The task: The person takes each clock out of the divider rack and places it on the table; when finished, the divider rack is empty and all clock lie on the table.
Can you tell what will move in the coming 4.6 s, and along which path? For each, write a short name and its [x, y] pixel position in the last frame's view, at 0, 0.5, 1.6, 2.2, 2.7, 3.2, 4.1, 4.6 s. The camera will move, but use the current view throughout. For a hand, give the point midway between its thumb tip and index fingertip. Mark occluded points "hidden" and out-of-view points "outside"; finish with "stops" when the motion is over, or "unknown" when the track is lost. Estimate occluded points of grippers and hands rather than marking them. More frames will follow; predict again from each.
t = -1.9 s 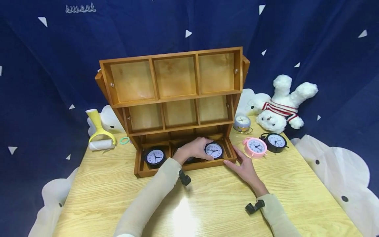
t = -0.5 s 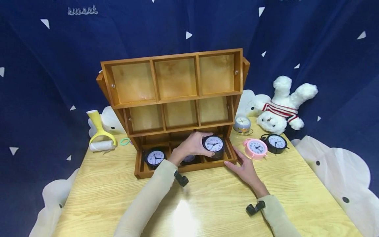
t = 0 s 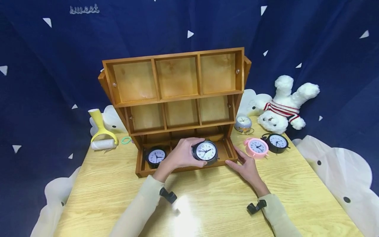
black alarm clock: [206, 151] [183, 159] [138, 162] [122, 159] [116, 158] [121, 157] stops
left hand: [207, 151] [185, 158] [138, 163] [122, 160] [117, 157] [121, 157] [120, 155] [121, 152]

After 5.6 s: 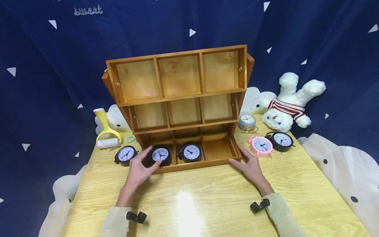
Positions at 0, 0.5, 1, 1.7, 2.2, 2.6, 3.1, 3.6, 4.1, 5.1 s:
black alarm clock: [191, 152] [191, 152] [191, 152] [193, 151] [193, 151] [192, 151] [192, 149] [191, 149] [188, 151] [167, 156]
left hand: [158, 154] [175, 151] [188, 150] [194, 152] [195, 152] [194, 152] [193, 151] [191, 151] [189, 153] [169, 159]

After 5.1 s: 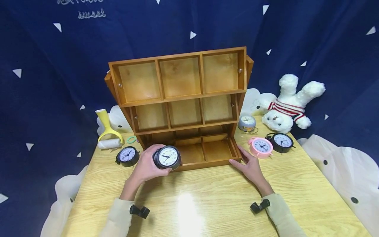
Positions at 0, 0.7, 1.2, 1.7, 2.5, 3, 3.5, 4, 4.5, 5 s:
black alarm clock: [168, 157] [150, 160] [123, 160] [102, 159] [100, 162] [101, 163] stops
left hand: [170, 159] [151, 161] [124, 162] [103, 160] [100, 163] [102, 163] [101, 158] [112, 149] [132, 149] [148, 150]

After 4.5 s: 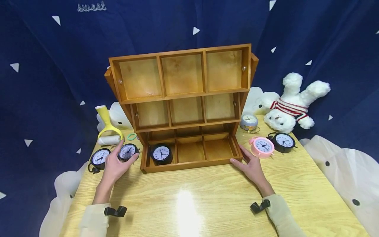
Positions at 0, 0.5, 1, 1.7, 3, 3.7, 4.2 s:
black alarm clock: [161, 154] [161, 154] [161, 154] [162, 154] [162, 151] [149, 157] [126, 167]
left hand: [132, 146] [149, 148] [159, 152] [163, 153] [163, 151] [152, 157] [129, 166]

